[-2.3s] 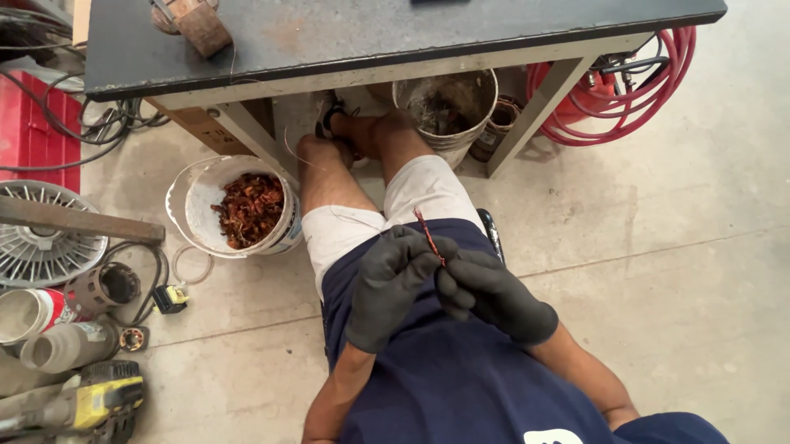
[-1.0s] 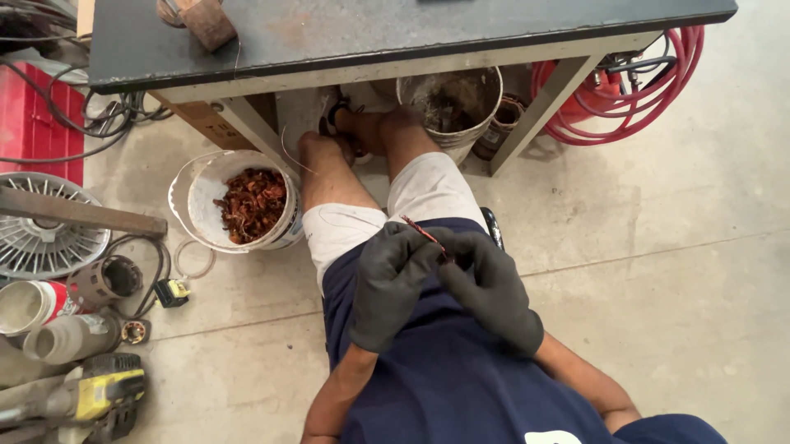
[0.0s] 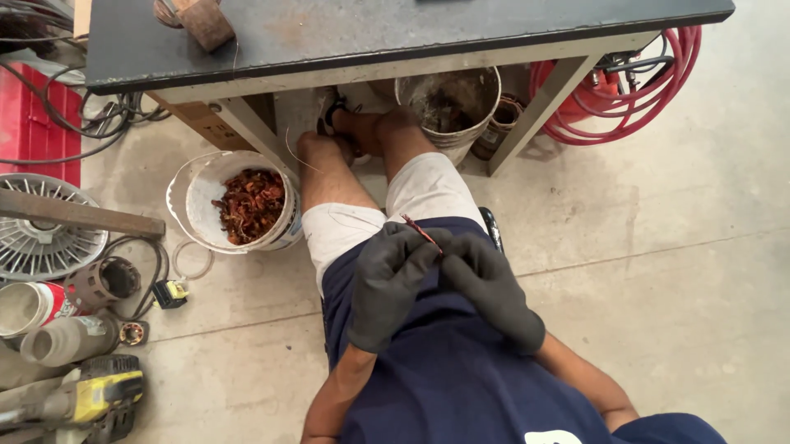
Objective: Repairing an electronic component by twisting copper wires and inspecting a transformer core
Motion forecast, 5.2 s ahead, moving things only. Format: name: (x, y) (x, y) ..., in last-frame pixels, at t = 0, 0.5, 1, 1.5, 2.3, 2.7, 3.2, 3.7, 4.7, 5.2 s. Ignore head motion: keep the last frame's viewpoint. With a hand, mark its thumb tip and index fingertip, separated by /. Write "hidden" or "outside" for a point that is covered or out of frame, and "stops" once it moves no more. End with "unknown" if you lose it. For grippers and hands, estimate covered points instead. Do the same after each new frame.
right hand: (446, 262)/(442, 264) (452, 254)/(440, 264) (453, 259)/(444, 274) (459, 258)/(448, 264) (458, 258)/(460, 291) (456, 253)/(446, 269) (458, 259)/(449, 270) (454, 256)/(448, 284) (443, 268)/(443, 268) (442, 272)/(444, 237)

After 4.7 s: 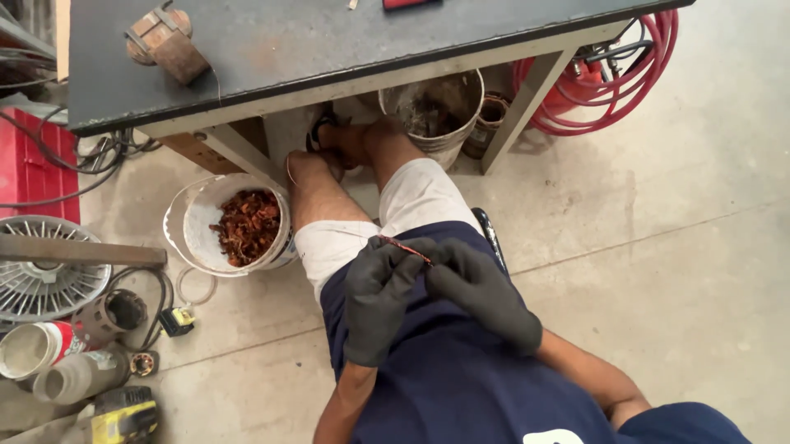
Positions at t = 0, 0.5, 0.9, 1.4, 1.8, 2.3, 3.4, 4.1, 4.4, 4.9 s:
left hand: (422, 254)/(428, 258) (423, 256)/(425, 249) (430, 260)/(432, 262) (430, 259)/(429, 266) (429, 257)/(431, 260) (420, 251)/(428, 254) (412, 245)/(414, 259) (413, 249)/(417, 247) (419, 258)/(406, 217) (422, 251)/(419, 233)
right hand: (427, 273)/(427, 272) (424, 277)/(424, 242) (445, 262)/(455, 290) (450, 261)/(456, 292) (441, 269)/(436, 290) (445, 255)/(440, 282) (428, 259)/(428, 247) (426, 270)/(423, 264) (434, 269)/(427, 286) (436, 267)/(422, 274)

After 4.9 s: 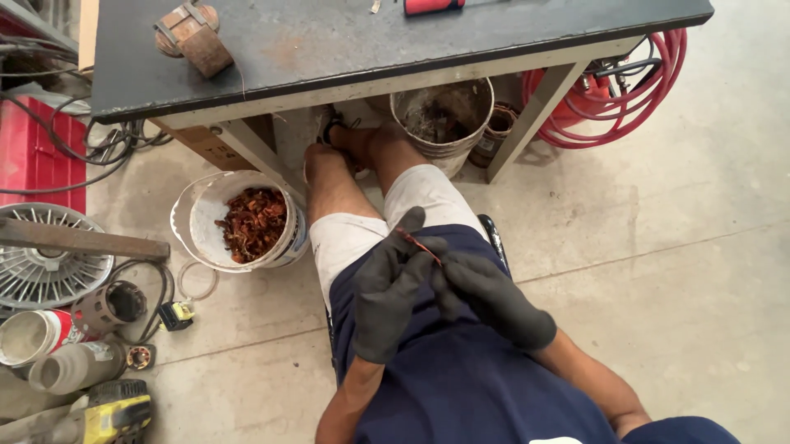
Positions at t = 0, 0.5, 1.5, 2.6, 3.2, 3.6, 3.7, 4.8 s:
left hand: (438, 252)/(435, 234) (440, 265)/(426, 227) (445, 265)/(439, 252) (442, 264)/(435, 236) (444, 269)/(433, 241) stops
right hand: (448, 270)/(434, 277) (449, 268)/(438, 292) (448, 271)/(431, 280) (454, 274)/(448, 286) (452, 270)/(448, 298) (444, 268)/(442, 296) (450, 267)/(447, 297) (443, 268)/(436, 288)

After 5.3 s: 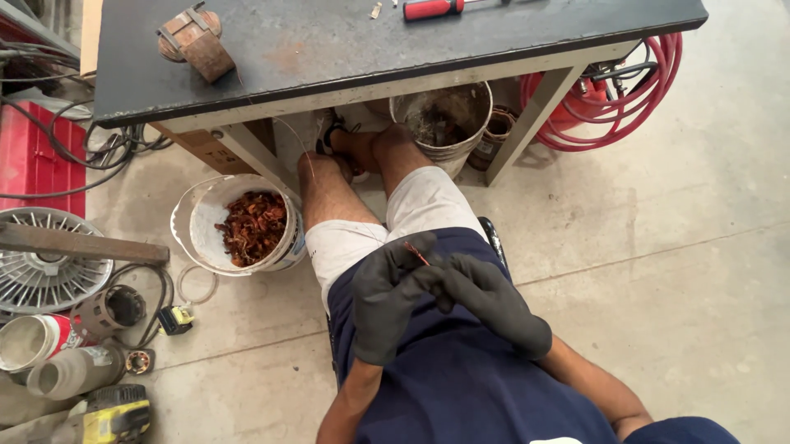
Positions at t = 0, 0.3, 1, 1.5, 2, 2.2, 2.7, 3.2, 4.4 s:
left hand: (439, 269)/(430, 242) (450, 272)/(441, 242) (438, 266)/(439, 238) (435, 271)/(421, 241) (431, 260)/(424, 234) (438, 265)/(424, 239) (429, 263)/(423, 236) (431, 262)/(421, 237) (422, 260)/(410, 229)
right hand: (445, 274)/(434, 285) (454, 268)/(439, 280) (447, 267)/(428, 269) (436, 272)/(431, 292) (435, 277)/(429, 270) (440, 270)/(436, 289) (437, 276)/(434, 267) (433, 282)/(421, 273) (434, 283)/(427, 276)

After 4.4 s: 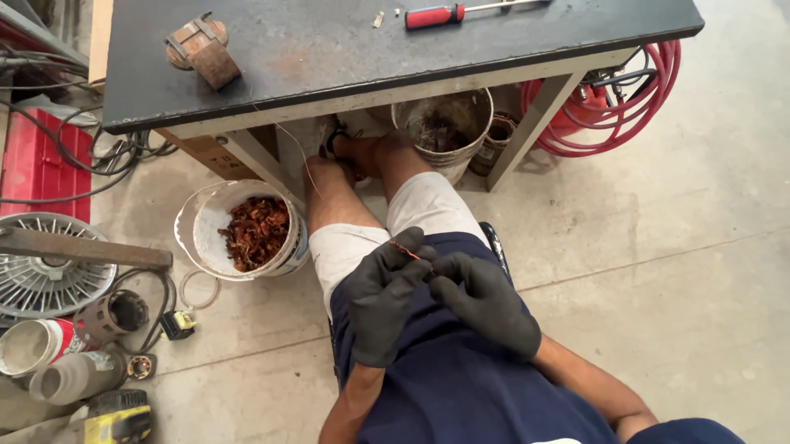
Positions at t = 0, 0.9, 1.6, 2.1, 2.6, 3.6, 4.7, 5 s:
right hand: (436, 285)/(428, 278) (433, 275)/(418, 275) (442, 274)/(435, 296) (449, 269)/(457, 303) (448, 271)/(442, 303) (443, 264)/(452, 295) (430, 278)/(419, 270) (451, 270)/(456, 301)

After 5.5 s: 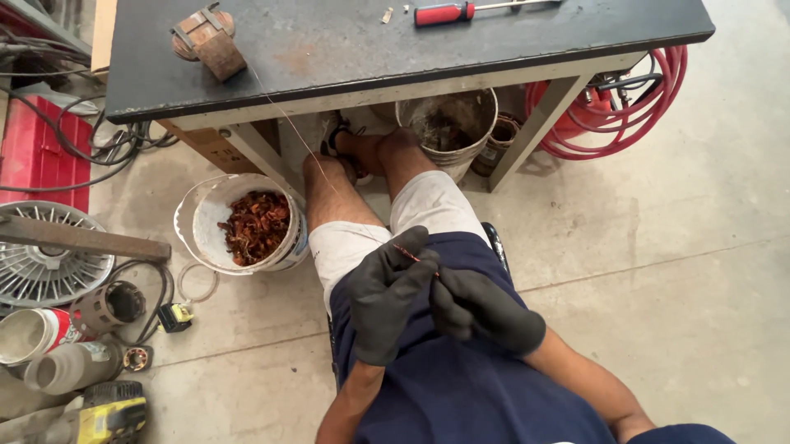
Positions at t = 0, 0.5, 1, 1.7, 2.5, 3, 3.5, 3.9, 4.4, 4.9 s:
twisted copper wire: (415, 258) (411, 254) (404, 252) (404, 250) (408, 251) (411, 179) (423, 126) (436, 145) (426, 138) (402, 158)
left hand: (432, 264)/(418, 234) (427, 258)/(412, 231) (422, 251)/(404, 226) (420, 252)/(402, 227) (425, 253)/(408, 224) (418, 185)/(411, 153) (430, 128)/(421, 109) (442, 134)/(436, 109) (434, 117)/(428, 100) (413, 147)/(400, 128)
right hand: (443, 270)/(445, 308) (433, 279)/(432, 298) (430, 276)/(423, 263) (422, 276)/(420, 256) (434, 272)/(419, 292) (444, 206)/(454, 218) (450, 133)/(464, 155) (457, 165)/(453, 171) (456, 169)/(449, 171) (436, 181)/(424, 189)

